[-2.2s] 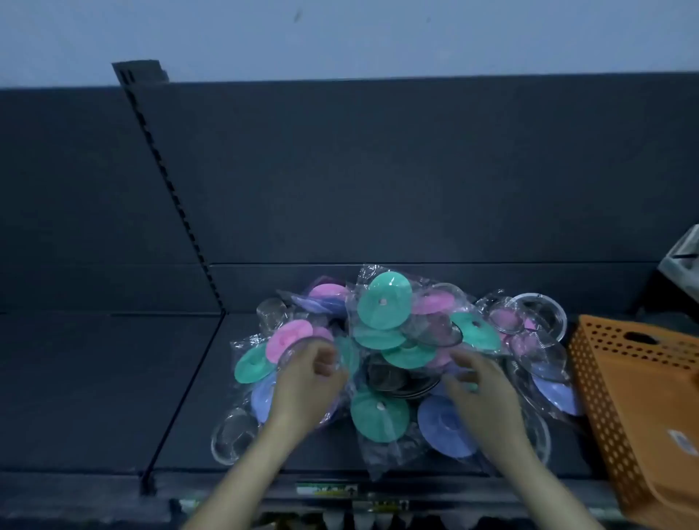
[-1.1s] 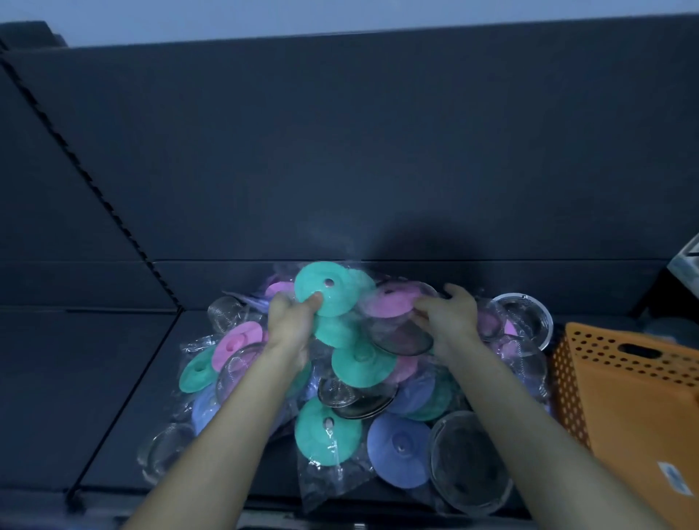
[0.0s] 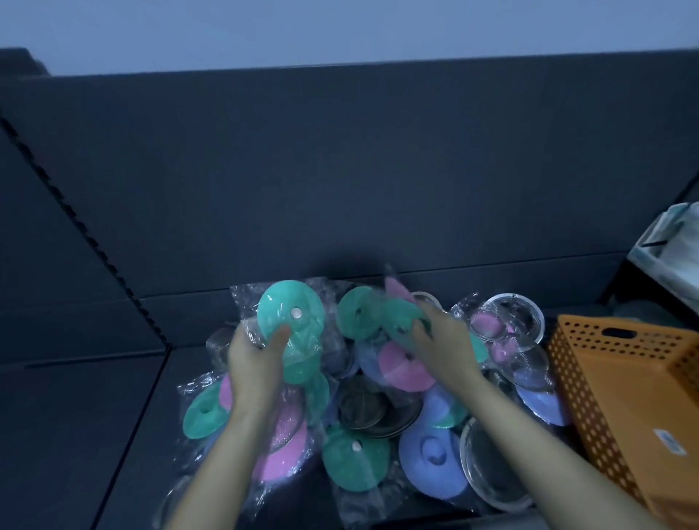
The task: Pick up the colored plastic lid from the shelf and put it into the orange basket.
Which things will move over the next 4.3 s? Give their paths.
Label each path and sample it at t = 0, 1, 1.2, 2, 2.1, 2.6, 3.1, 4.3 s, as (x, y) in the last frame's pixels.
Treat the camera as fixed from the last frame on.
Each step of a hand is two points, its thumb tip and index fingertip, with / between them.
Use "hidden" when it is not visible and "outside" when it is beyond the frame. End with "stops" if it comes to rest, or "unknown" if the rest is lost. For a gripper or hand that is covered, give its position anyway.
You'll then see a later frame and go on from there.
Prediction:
bagged green lids: (292, 315) (633, 322) (616, 347) (588, 361) stops
bagged pink and green lids: (398, 304) (665, 321) (639, 350) (619, 373) stops
bagged pink lid with green lid: (405, 366) (405, 366) (405, 366) (405, 366) (405, 366) (405, 366) (405, 353) (373, 320)
bunch of blue, green and pink lids: hidden hidden hidden hidden hidden (434, 398) (434, 398) (433, 381)
left hand: (285, 323)/(279, 318) (638, 322)/(627, 328) (619, 336)/(612, 331) (484, 358)/(478, 338) (461, 365)/(443, 337) (437, 393)/(402, 349) (384, 355)/(384, 342) (368, 321)/(351, 320)
right hand: (421, 324)/(410, 322) (661, 351)/(673, 320) (648, 371)/(646, 344) (541, 363)/(538, 335) (523, 362)/(520, 335) (450, 378)/(462, 351) (477, 353)/(466, 340) (458, 400)/(422, 346)

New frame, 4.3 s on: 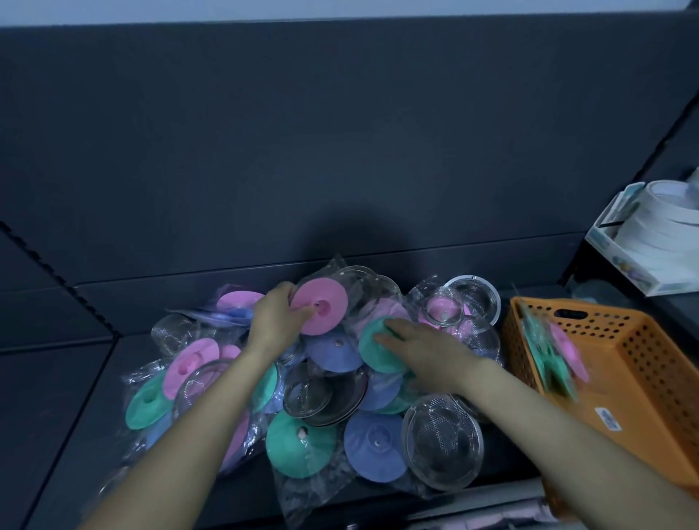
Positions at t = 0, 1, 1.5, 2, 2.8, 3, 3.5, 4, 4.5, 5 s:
bagged pink lid with green lid: (319, 306) (294, 322) (289, 326) (330, 290) (621, 252) (642, 263) (600, 336) (583, 364) (580, 376) (580, 376)
bunch of blue, green and pink lids: (382, 366) (372, 366) (371, 336) (430, 279) (695, 237) outside (653, 334) (603, 364) (604, 371) (604, 371)
left hand: (316, 307)/(297, 307) (290, 326)/(276, 328) (289, 327)/(273, 337) (324, 299)/(308, 305) (631, 274)/(653, 247) (655, 286)/(680, 251) (624, 353)/(636, 336) (586, 362)/(609, 346) (447, 363)/(449, 347) (358, 368)/(356, 328)
right hand: (407, 384)/(374, 331) (375, 420)/(359, 355) (398, 332)/(373, 310) (459, 297)/(467, 310) outside outside (648, 356)/(661, 312) (594, 393)/(621, 348) (516, 368)/(510, 342) (414, 387)/(405, 367)

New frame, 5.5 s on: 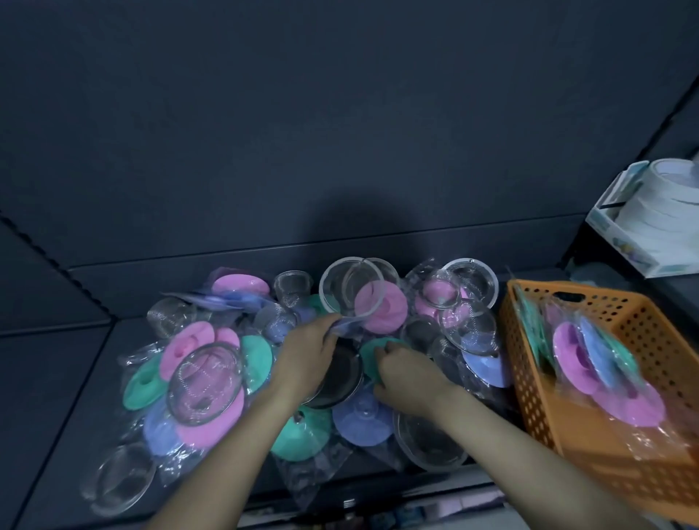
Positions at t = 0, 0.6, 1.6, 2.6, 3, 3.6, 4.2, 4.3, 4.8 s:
bagged blue lid: (346, 325) (298, 325) (272, 334) (105, 342) (158, 353) (132, 375) (139, 377) stops
bagged blue lid with green lid: (364, 416) (364, 416) (389, 325) (290, 329) (292, 326) (330, 332) (390, 336) (397, 336) (333, 350)
large mesh strainer: (205, 382) (205, 382) (205, 382) (205, 382) (225, 412) (278, 414) (343, 370) (356, 366) (344, 376)
left hand: (335, 326)/(342, 313) (277, 330)/(286, 326) (259, 335)/(273, 334) (98, 351)/(108, 340) (207, 379)/(174, 332) (243, 366)/(216, 337) (338, 411)/(328, 343) (356, 401)/(344, 335) (211, 387)/(164, 347)
right hand: (382, 378)/(382, 359) (390, 374)/(372, 357) (404, 329)/(404, 334) (306, 329)/(297, 328) (310, 328)/(300, 332) (348, 343)/(340, 353) (407, 345)/(397, 336) (414, 345)/(404, 334) (351, 359)/(342, 339)

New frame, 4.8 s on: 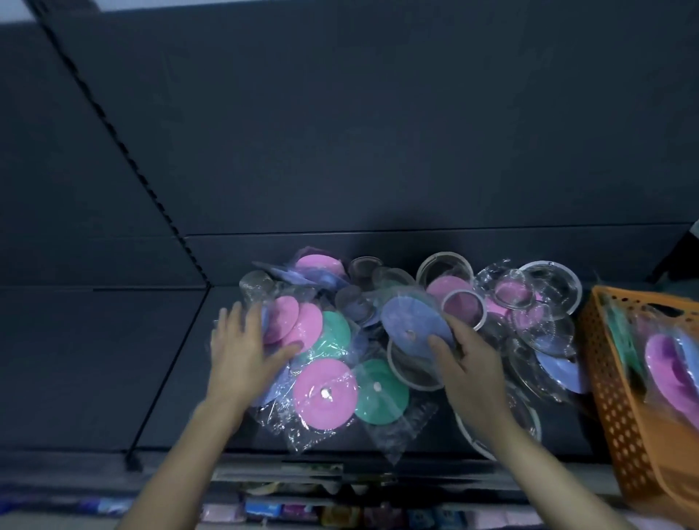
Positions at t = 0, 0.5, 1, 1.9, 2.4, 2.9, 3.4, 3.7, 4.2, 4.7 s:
bagged blue lid: (263, 318) (272, 311) (260, 294) (232, 243) (424, 238) (698, 276) outside (689, 396) (677, 395) hidden
bagged blue lid with green lid: (416, 327) (389, 330) (389, 327) (414, 288) (507, 260) outside outside outside outside outside
bagged pink lids: (293, 322) (298, 328) (281, 304) (279, 251) (453, 249) outside outside outside (674, 426) (674, 426)
left hand: (296, 349)/(258, 310) (291, 318)/(271, 310) (285, 315)/(263, 280) (260, 262)/(252, 258) (435, 260)/(419, 225) outside/(696, 261) outside outside/(683, 364) (646, 421)/(623, 347) (419, 395)/(415, 353)
right hand: (432, 338)/(426, 318) (409, 337)/(404, 328) (412, 339)/(406, 330) (435, 301)/(429, 309) (501, 276)/(499, 284) outside outside outside (669, 390)/(687, 349) (466, 397)/(464, 366)

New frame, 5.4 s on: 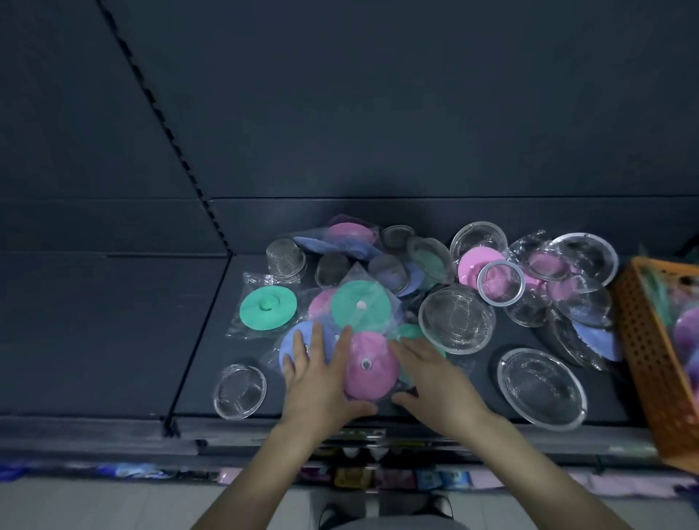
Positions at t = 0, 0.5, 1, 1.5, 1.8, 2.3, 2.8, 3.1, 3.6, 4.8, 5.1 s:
bagged blue lid with green lids: (306, 345) (325, 337) (272, 306) (259, 310) (262, 310) (270, 307) (348, 356) (357, 372) (372, 347) outside outside
bagged pink lid with green lids: (368, 365) (363, 362) (358, 320) (351, 319) (337, 322) (390, 356) (422, 372) (420, 375) (428, 351) outside outside
left hand: (378, 407)/(346, 321) (329, 348)/(328, 317) (239, 300)/(234, 258) (264, 313)/(236, 299) (269, 317)/(255, 306) (268, 310)/(253, 303) (346, 349)/(320, 335) (341, 364)/(319, 352) (355, 332)/(335, 342) outside outside
right hand: (390, 391)/(387, 333) (404, 349)/(392, 329) (393, 298)/(388, 295) (362, 326)/(394, 283) (356, 324)/(372, 303) (410, 326)/(411, 338) (436, 331)/(439, 352) (430, 332)/(435, 356) (446, 311)/(449, 330) outside outside

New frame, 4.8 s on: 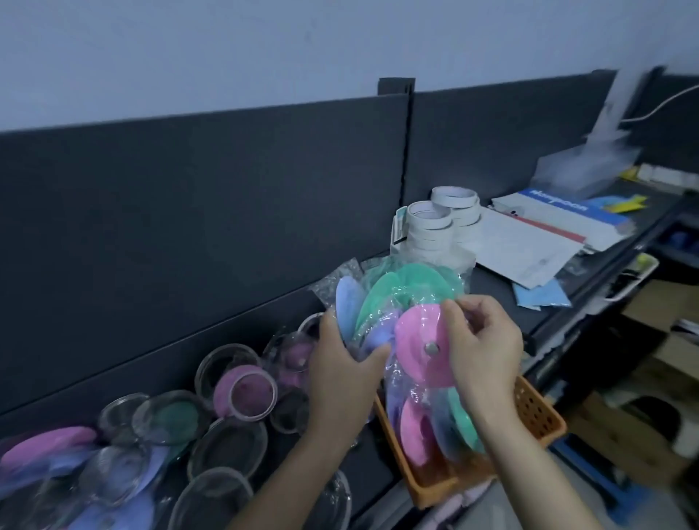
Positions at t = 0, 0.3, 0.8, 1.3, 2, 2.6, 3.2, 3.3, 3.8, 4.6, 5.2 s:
bagged blue lid with green lids: (378, 333) (448, 337) (427, 367) (421, 373) (421, 373) hidden hidden hidden hidden hidden hidden
bagged pink lid with green lids: (427, 345) (498, 349) hidden hidden (456, 404) hidden hidden hidden hidden hidden hidden
small mesh strainer: (112, 473) (112, 473) (112, 473) (112, 473) (112, 473) (112, 473) (67, 525) outside outside stops
medium mesh strainer: (171, 417) (171, 417) (171, 417) (171, 417) (171, 417) (171, 417) (171, 417) (159, 434) (138, 470) outside outside
bagged blue lid and green lid: hidden hidden hidden hidden (135, 475) (135, 475) (135, 475) (135, 475) (135, 475) (135, 475) (148, 466)
left hand: (390, 344)/(367, 316) (465, 350)/(437, 335) (461, 386)/(432, 391) (430, 389)/(404, 365) (186, 488)/(179, 469) outside outside outside outside outside outside
right hand: (448, 303)/(447, 308) (519, 318)/(513, 316) (481, 371)/(476, 339) (451, 364)/(457, 328) (254, 462)/(244, 434) (136, 489)/(130, 432) (107, 528)/(106, 471) outside/(99, 501) (111, 502)/(119, 439) outside/(110, 513) (128, 476)/(148, 429)

